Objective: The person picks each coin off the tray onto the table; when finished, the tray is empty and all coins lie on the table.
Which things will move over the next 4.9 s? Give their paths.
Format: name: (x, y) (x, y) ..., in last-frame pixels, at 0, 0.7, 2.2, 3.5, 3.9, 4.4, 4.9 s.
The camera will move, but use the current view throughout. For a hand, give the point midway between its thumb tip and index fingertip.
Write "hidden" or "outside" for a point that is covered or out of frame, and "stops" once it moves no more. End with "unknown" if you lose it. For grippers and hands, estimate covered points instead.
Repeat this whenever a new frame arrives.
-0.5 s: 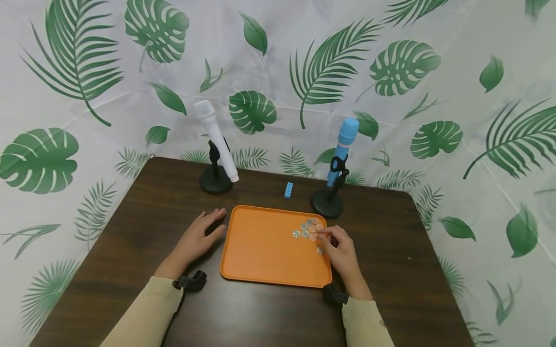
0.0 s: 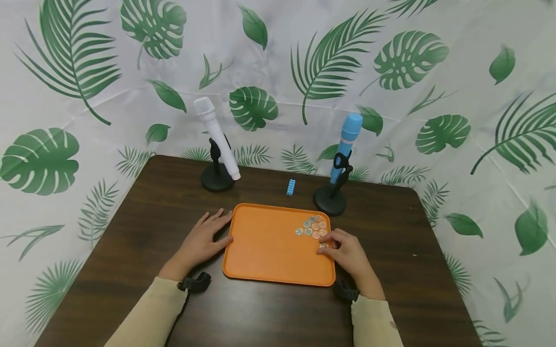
pale brass coin: (323, 246) hidden (354, 229) (346, 225) stops
right hand: (320, 246) (326, 246) (360, 226) (352, 227) (353, 228) (355, 225) (331, 232)

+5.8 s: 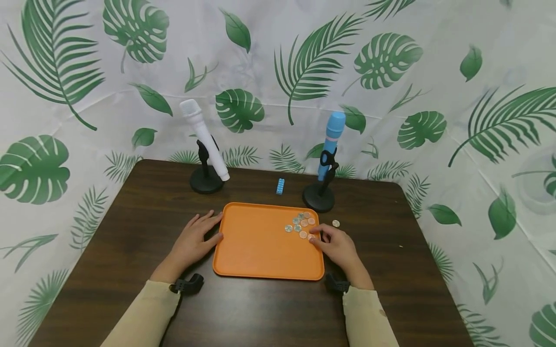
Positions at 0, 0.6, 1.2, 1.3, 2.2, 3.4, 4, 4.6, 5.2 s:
copper coin: (310, 236) hidden hidden hidden (348, 223) (343, 224) stops
right hand: (312, 236) (316, 241) (326, 230) (330, 227) (354, 223) (349, 226) (352, 221) (315, 232) (309, 238)

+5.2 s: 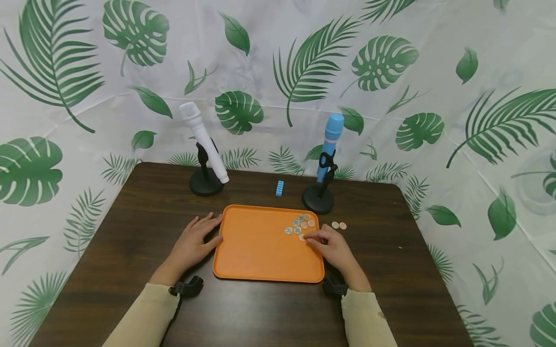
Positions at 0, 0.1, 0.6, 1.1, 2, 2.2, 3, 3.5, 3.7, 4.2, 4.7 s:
copper coin: (302, 237) (304, 241) (305, 243) (326, 235) (363, 219) (366, 224) (351, 227) (350, 227) (350, 227) (350, 226) hidden
right hand: (308, 239) (308, 240) (307, 243) (313, 237) (365, 221) (372, 224) (356, 228) (355, 228) (355, 228) (357, 227) (343, 223)

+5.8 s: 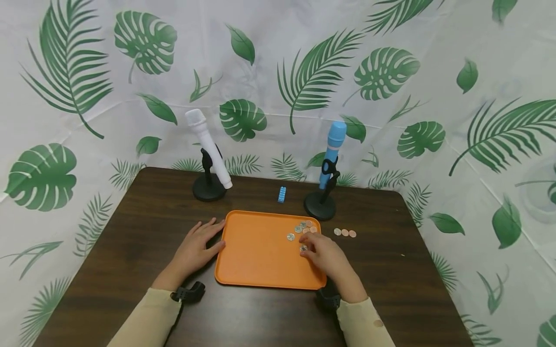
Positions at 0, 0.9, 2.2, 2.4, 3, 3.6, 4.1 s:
silver coin: (303, 249) (322, 232) (362, 232) stops
right hand: (302, 249) (324, 233) (369, 232) (367, 232) stops

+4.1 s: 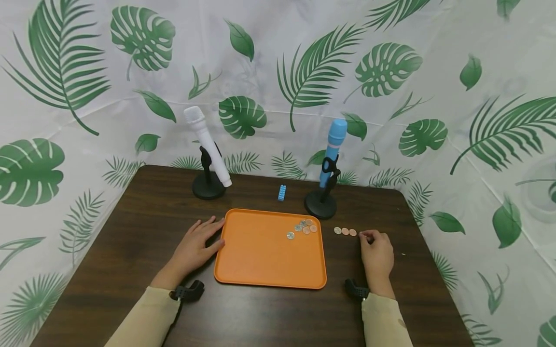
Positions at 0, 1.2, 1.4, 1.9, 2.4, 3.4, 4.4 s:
copper coin: (307, 230) (307, 230) (307, 230) (307, 239) (308, 244) hidden (371, 230)
right hand: (366, 234) (341, 231) (324, 232) (310, 242) (310, 245) (319, 238) (375, 228)

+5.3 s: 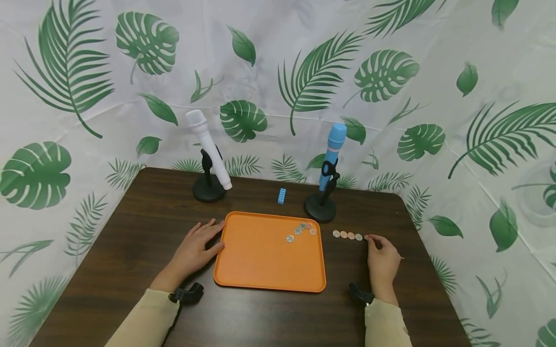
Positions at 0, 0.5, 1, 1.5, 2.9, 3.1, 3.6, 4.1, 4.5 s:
silver coin: (290, 238) (290, 238) (290, 238) (290, 238) hidden (311, 240) (343, 246) stops
right hand: (373, 237) (372, 240) (376, 237) (311, 240) (298, 253) (314, 242) (347, 243) (344, 244) (344, 246)

